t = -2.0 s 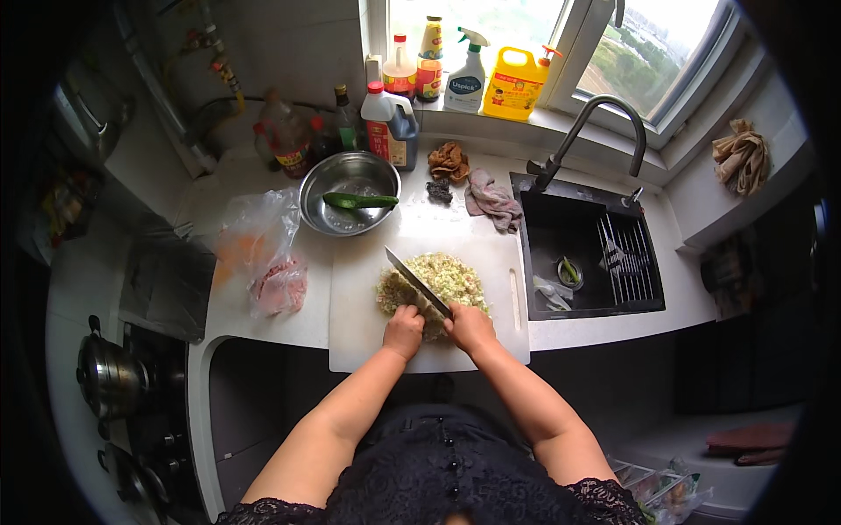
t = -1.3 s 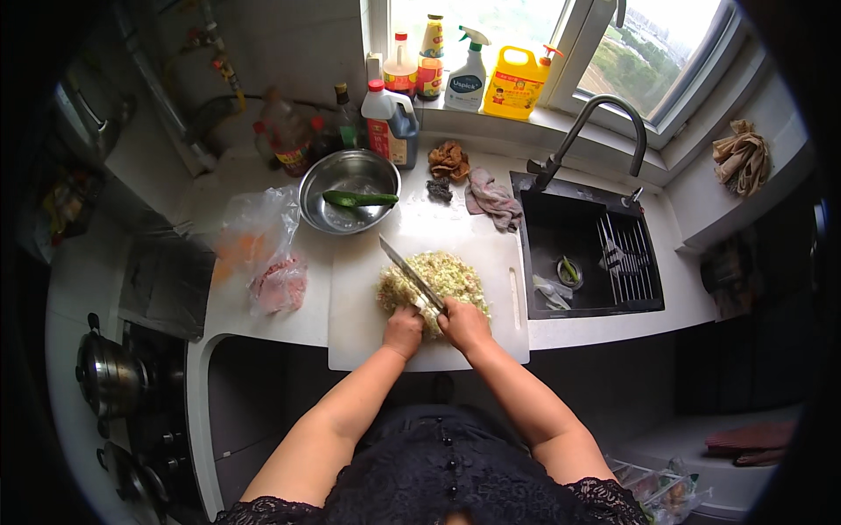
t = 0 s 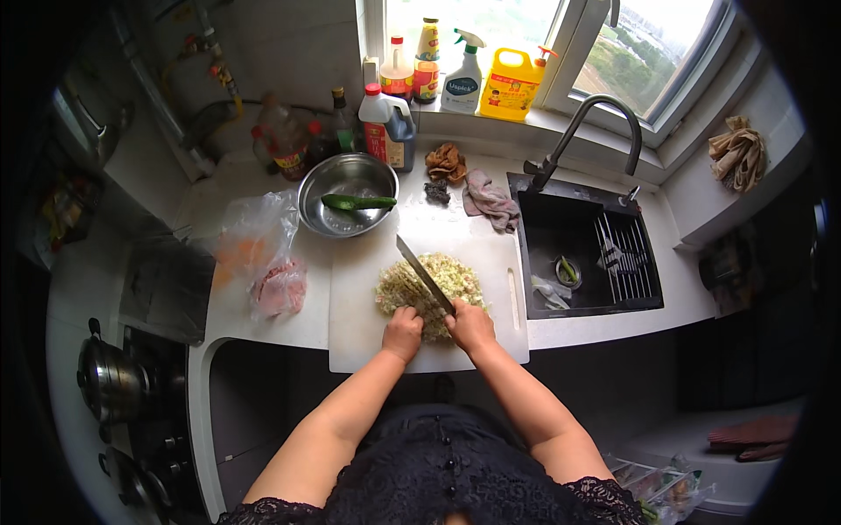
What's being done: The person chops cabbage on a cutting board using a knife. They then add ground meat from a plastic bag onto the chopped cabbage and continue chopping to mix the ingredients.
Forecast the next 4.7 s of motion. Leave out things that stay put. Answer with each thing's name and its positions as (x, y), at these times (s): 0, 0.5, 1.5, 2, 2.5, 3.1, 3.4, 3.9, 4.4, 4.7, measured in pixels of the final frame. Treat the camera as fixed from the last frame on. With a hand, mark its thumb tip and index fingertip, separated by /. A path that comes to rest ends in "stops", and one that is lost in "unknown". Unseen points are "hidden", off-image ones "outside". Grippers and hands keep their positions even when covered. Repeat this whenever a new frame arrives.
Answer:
steel kitchen cleaver: (426, 276) (420, 282) (422, 281) (413, 286) (415, 291) (427, 283) stops

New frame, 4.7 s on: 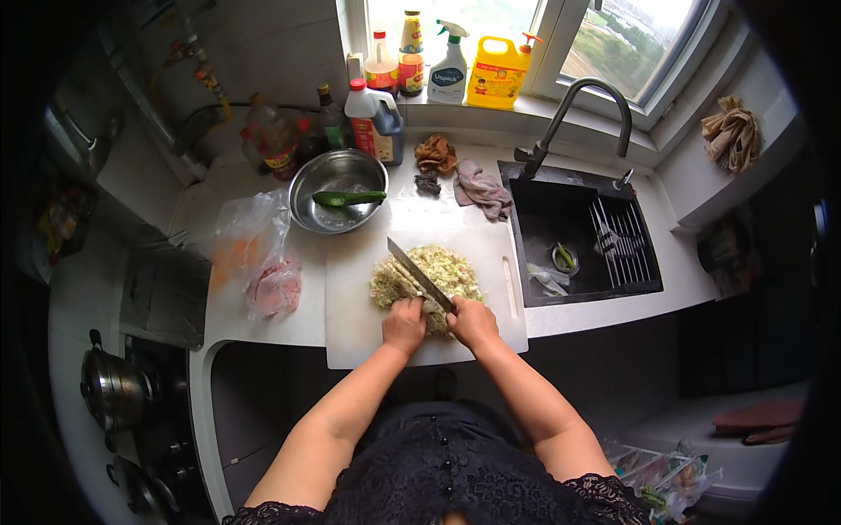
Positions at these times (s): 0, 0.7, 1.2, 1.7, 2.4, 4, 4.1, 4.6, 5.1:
steel kitchen cleaver: (420, 274) (414, 286) (413, 276) (413, 280) (411, 288) stops
right hand: (452, 315)/(455, 309) (444, 323)/(446, 317) (440, 318)/(444, 312) (441, 319)/(445, 314) (444, 325)/(448, 318) (440, 322)/(441, 318) (440, 323)/(442, 319) (434, 316)/(436, 313) (439, 324)/(442, 321)

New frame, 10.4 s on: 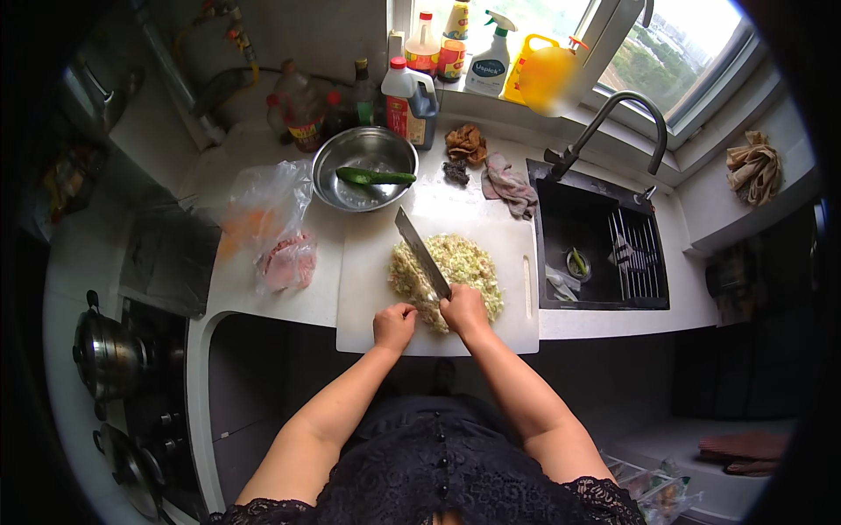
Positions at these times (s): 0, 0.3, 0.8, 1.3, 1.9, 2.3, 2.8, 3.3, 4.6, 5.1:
steel kitchen cleaver: (422, 252) (425, 253) (431, 259) (438, 262) (448, 257) (416, 277) (394, 281) stops
bunch of white vegetable stalks: hidden hidden hidden hidden (422, 296) (407, 308) (396, 307) (405, 311) hidden hidden
left hand: (415, 312)/(414, 311) (430, 318)/(426, 315) (436, 317)/(436, 315) (435, 321)/(434, 313) (422, 301)/(419, 294) (409, 308)/(404, 309) (400, 309)/(401, 305) (402, 310)/(403, 308) stops
right hand: (446, 304)/(449, 300) (450, 300)/(453, 296) (456, 304)/(459, 298) (462, 303)/(463, 299) (470, 306)/(469, 304) (443, 322)/(445, 321) (428, 319)/(432, 317) stops

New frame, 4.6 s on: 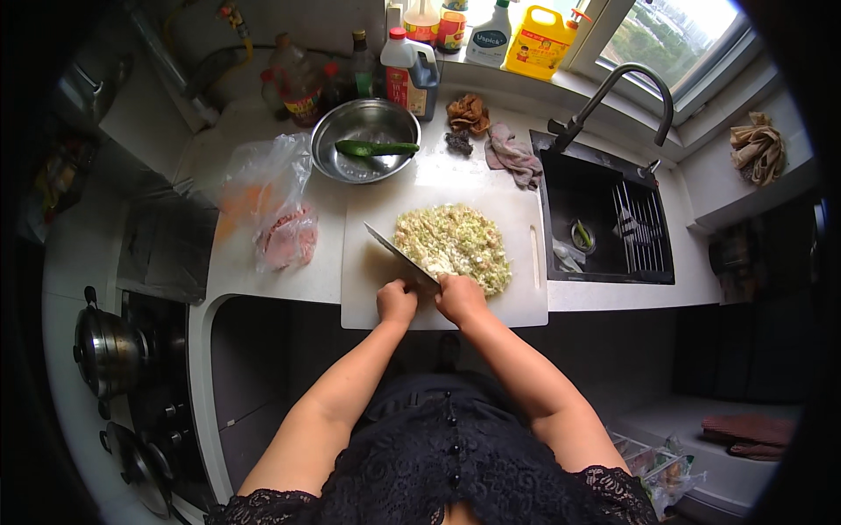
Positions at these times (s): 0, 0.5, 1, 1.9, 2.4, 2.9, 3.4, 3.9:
steel kitchen cleaver: (401, 256) (399, 259) (397, 262) (430, 239) (436, 230) (409, 252) (409, 261) (425, 241)
left hand: (414, 285)/(412, 283) (409, 289)/(409, 286) (409, 291)/(407, 288) (417, 277)/(414, 277) (398, 273)/(403, 275) (400, 284)/(401, 282) (408, 300)/(407, 299) (413, 298)/(410, 295)
right hand: (439, 291)/(442, 288) (437, 295)/(440, 292) (438, 297)/(440, 295) (454, 284)/(458, 280) (462, 280)/(464, 276) (464, 272)/(463, 274) (462, 270)/(465, 272) (474, 273)/(474, 271)

